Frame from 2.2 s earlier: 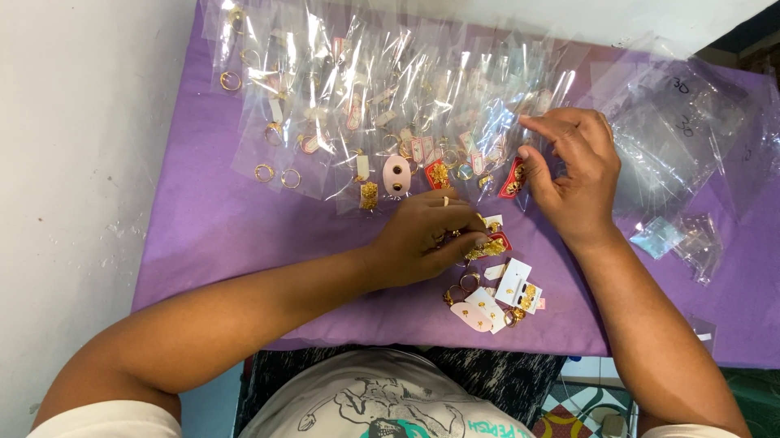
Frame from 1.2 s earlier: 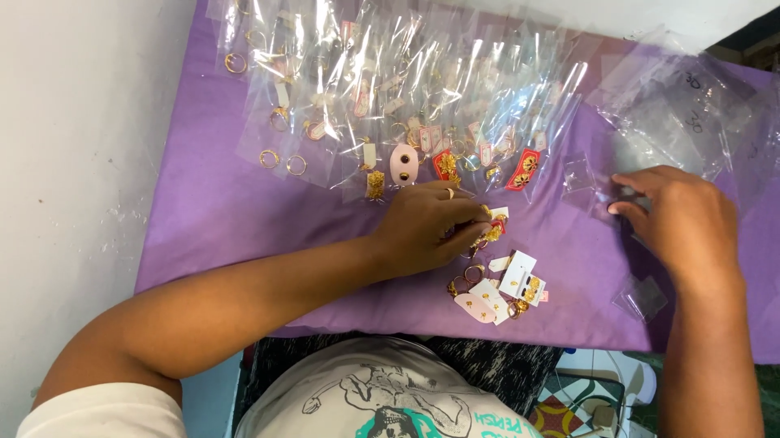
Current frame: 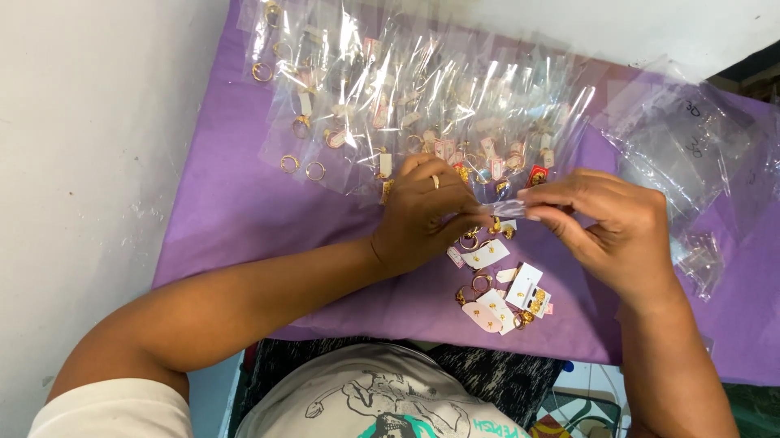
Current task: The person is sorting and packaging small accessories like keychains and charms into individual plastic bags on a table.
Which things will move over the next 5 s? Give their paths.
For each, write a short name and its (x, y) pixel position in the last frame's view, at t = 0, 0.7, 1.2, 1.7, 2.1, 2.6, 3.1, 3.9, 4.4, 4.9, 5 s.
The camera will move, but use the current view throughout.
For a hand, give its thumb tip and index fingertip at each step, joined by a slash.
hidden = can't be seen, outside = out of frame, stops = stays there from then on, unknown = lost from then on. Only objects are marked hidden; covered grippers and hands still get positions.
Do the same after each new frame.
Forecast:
red card with gold flower earrings: (486, 254) (486, 254) (481, 254) (502, 241) (581, 167) (563, 199) (561, 198) (552, 216) (547, 214) (516, 221) (514, 222)
small clear plastic bag: (503, 209) (501, 201) (499, 193) (499, 191) (503, 193) (507, 197) (507, 198) (511, 210) (508, 209) (512, 216) (512, 216)
left hand: (491, 220)/(475, 219) (485, 207)/(477, 211) (486, 208)/(469, 212) (484, 206)/(472, 208) (486, 210)/(469, 211) (490, 211)/(476, 209) (489, 212)/(478, 211) (492, 218)/(475, 212) (494, 225)/(473, 218) (494, 231)/(479, 218) (495, 233)/(480, 215)
right hand: (523, 214)/(524, 200) (501, 247)/(501, 244) (501, 250)/(496, 246) (529, 244)/(516, 238) (609, 171)/(601, 168) (590, 202)/(586, 203) (588, 196)/(586, 198) (572, 214)/(577, 215) (564, 209)/(567, 213) (540, 210)/(536, 204) (538, 209)/(534, 201)

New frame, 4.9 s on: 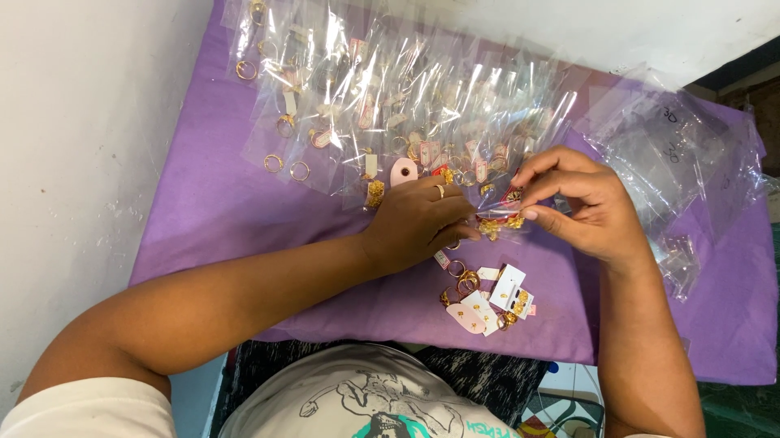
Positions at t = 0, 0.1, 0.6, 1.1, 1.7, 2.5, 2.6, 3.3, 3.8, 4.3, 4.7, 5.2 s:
red card with gold flower earrings: (501, 223) (499, 224) (484, 226) (472, 227) (476, 219) (407, 141) (349, 125) (280, 159) (270, 165) (260, 171) stops
small clear plastic bag: (497, 218) (498, 218) (489, 218) (478, 222) (480, 214) (413, 141) (356, 126) (280, 161) (268, 165) (255, 169) stops
small clear plastic bag: hidden hidden hidden hidden hidden hidden hidden (593, 209) (614, 202) (571, 232) (505, 246) (502, 224)
left hand: (480, 232)/(465, 220) (480, 234)/(466, 217) (482, 236)/(478, 211) (479, 236)/(478, 215) (476, 226)/(480, 201) (397, 119)/(390, 124) (339, 110)/(333, 113) (257, 141)/(254, 92) (335, 146)/(321, 78) (512, 250)/(522, 182) (490, 243)/(480, 238) (475, 213)/(474, 217)
right hand: (524, 212)/(520, 206) (522, 211)/(519, 203) (500, 222)/(503, 211) (484, 231)/(486, 221) (499, 221)/(502, 213) (645, 176)/(652, 160) (629, 203)/(632, 185) (601, 225)/(605, 204) (636, 216)/(640, 199) (585, 238)/(579, 228) (525, 258)/(522, 248) (503, 314)/(511, 294)

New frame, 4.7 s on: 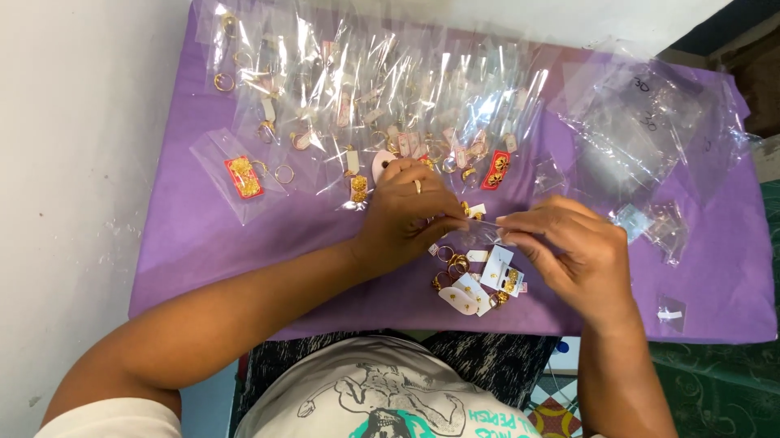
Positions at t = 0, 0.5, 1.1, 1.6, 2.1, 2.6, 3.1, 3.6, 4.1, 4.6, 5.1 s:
small clear plastic bag: (484, 226) (481, 206) (481, 203) (484, 204) stops
red card with round gold earrings: (474, 292) (474, 292) (474, 292) (474, 292) (474, 292) (482, 239) (518, 249) (515, 252) (527, 252) (525, 267) (517, 275)
pink oval card with gold earrings: (458, 301) (458, 301) (478, 250) (477, 273) (460, 270) stops
left hand: (469, 225)/(461, 221) (453, 197)/(454, 202) (451, 197)/(449, 200) (450, 197)/(451, 202) (449, 200)/(452, 205) (454, 200)/(455, 203) (456, 200)/(455, 202) (456, 201)/(455, 205) (455, 201)/(455, 205) (453, 202)/(454, 206) (448, 202)/(452, 209)
right hand: (503, 236)/(499, 227) (491, 293)/(496, 273) (486, 260)/(484, 248) (491, 267)/(487, 277) (478, 266)/(480, 256) (493, 248)/(495, 244) (532, 252)/(532, 249) (535, 254)/(534, 238) (553, 267)/(537, 251) (533, 290)/(543, 275) (514, 292)/(538, 286)

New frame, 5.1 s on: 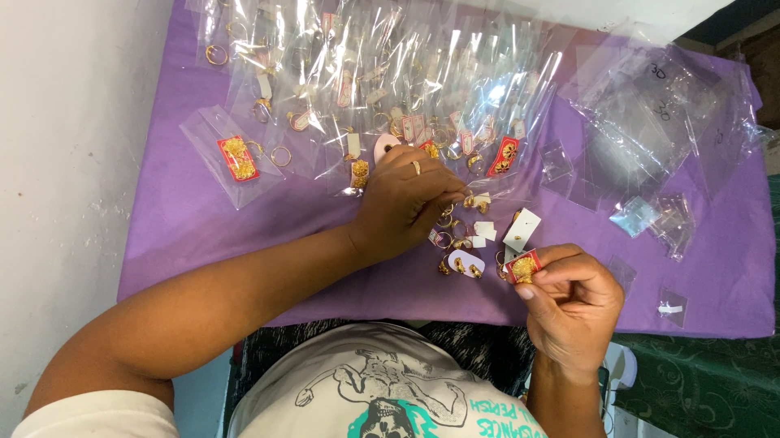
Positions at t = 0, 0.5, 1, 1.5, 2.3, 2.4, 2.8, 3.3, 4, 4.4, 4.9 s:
small clear plastic bag: (496, 197) (497, 197) (497, 202) (494, 229) (493, 230) (493, 231) (498, 241) (501, 227) (489, 237) (448, 190) (426, 161)
red card with round gold earrings: (523, 268) (602, 265) (609, 275) (551, 253) (507, 239) (501, 239) (490, 243) (484, 229) (465, 241) (443, 191) (427, 164)
left hand: (456, 192)/(459, 198) (463, 192)/(462, 197) (467, 195)/(466, 196) (468, 208)/(480, 210) (473, 222)/(487, 215) (473, 222)/(488, 216) (473, 233)/(487, 230) (474, 230)/(487, 213) (479, 262)/(494, 226) (441, 180)/(455, 169) (389, 162)/(407, 82)
right hand: (520, 286)/(545, 280) (596, 289)/(607, 245) (598, 298)/(615, 253) (564, 263)/(579, 261) (520, 246)/(537, 242) (516, 244)/(531, 240) (506, 246)/(526, 244) (514, 245)/(528, 219) (519, 248)/(517, 228) (673, 191)/(677, 178) (581, 210)/(597, 188)

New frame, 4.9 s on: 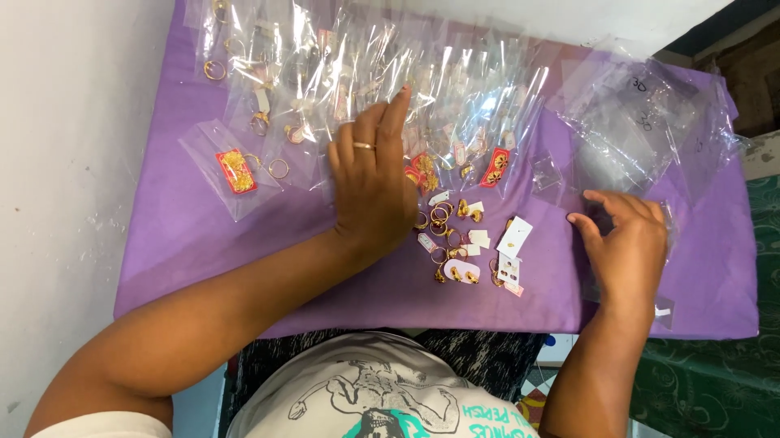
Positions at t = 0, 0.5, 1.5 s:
small clear plastic bag with bluish sheen: (622, 222) (621, 219) (489, 251)
left hand: (386, 174)/(403, 98) (416, 189)/(441, 129) (477, 245)/(459, 238)
right hand: (571, 218)/(586, 197) (596, 205)/(605, 209) (513, 250)/(517, 247)

